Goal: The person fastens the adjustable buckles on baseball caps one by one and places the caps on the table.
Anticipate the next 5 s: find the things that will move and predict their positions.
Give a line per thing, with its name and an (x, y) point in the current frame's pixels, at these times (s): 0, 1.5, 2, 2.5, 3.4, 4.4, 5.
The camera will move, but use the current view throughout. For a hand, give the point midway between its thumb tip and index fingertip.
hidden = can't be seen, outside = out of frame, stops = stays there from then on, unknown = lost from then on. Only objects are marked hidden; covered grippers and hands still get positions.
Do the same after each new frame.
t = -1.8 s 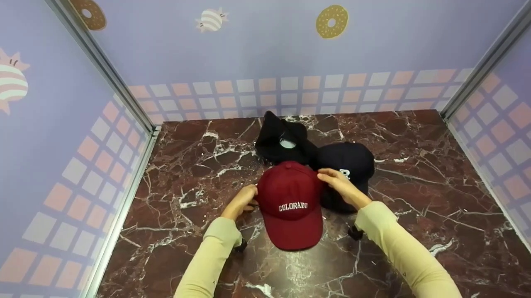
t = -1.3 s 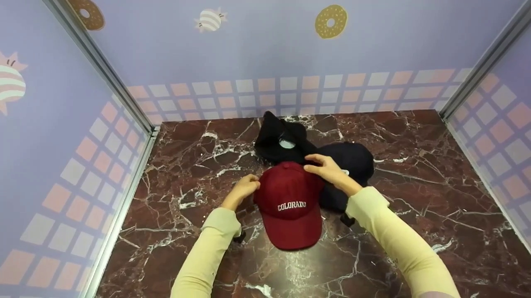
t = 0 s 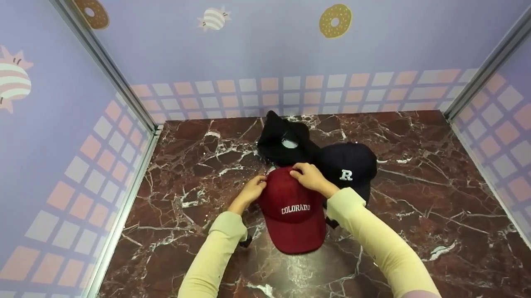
red COLORADO baseball cap: (293, 209) (297, 229) (297, 233) (294, 235) (295, 234) (288, 218) (288, 213)
right hand: (288, 169) (295, 184) (304, 185) (313, 186) (317, 202) (310, 182) (308, 173)

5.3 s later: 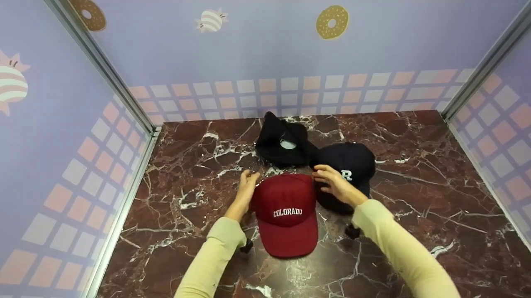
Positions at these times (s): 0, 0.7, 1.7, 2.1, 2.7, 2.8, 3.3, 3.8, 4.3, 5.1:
red COLORADO baseball cap: (286, 214) (286, 214) (268, 201) (260, 196) (253, 191) stops
navy baseball cap with white R: (345, 175) (345, 175) (345, 175) (345, 175) (345, 175) (345, 175) (345, 175) (355, 175) (365, 173) (374, 177)
left hand: (251, 169) (256, 183) unknown
right hand: (313, 167) (315, 183) (294, 177) (286, 176) (278, 174) (278, 173) (291, 167) (305, 169) (315, 170) (313, 165)

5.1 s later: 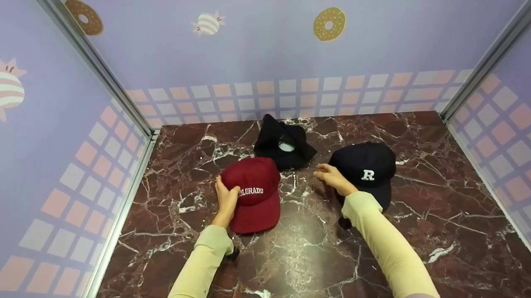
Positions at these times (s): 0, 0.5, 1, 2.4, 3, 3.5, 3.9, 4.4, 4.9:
black baseball cap with gold gothic R: (283, 144) (283, 144) (283, 144) (300, 156) (304, 167) stops
right hand: (311, 167) (297, 165) (289, 166) (315, 173) (325, 182) (326, 165) (323, 158) (325, 164) (328, 170)

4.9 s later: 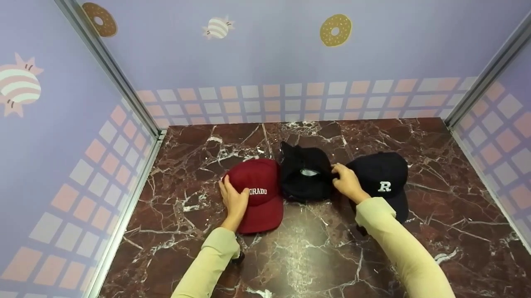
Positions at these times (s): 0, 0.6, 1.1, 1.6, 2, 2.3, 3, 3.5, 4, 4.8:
black baseball cap with gold gothic R: (307, 172) (306, 175) (306, 178) (307, 180) (309, 183) (308, 187) (310, 190) (311, 193) stops
left hand: (234, 179) (254, 172) (271, 166) (282, 168) (288, 172) (284, 175) (284, 184) (288, 186) (292, 188) (297, 187)
right hand: (331, 173) (334, 172) (335, 174) (338, 177) (340, 181) (341, 185) (325, 185) (319, 187) (314, 191) (313, 193)

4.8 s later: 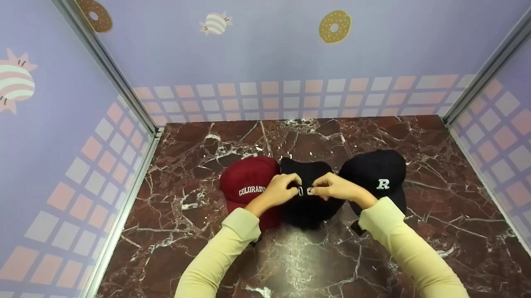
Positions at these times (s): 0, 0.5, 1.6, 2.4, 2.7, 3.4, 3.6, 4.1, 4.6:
left hand: (296, 184) (302, 188) (300, 186) (300, 188) (299, 186) (297, 184) (297, 182) (285, 161) (276, 153)
right hand: (312, 191) (312, 191) (308, 198) (320, 177) (338, 173) (339, 186) (340, 187) (334, 179) (330, 183)

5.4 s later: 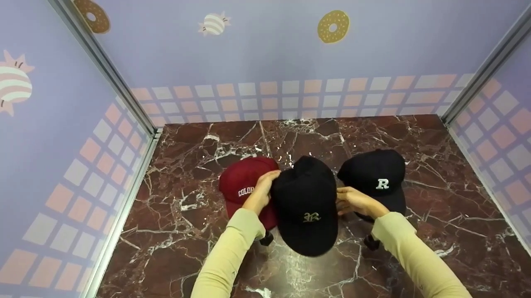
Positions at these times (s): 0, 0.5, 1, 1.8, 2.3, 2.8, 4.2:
black baseball cap with gold gothic R: (305, 205) (310, 212) (311, 215) (312, 216) (312, 218) (312, 220) (313, 223)
left hand: (279, 168) (281, 174) (281, 175) (280, 177) (282, 177) (283, 177) (297, 187)
right hand: (325, 192) (332, 201) (342, 197) (312, 174) (310, 178) (305, 185) (308, 179)

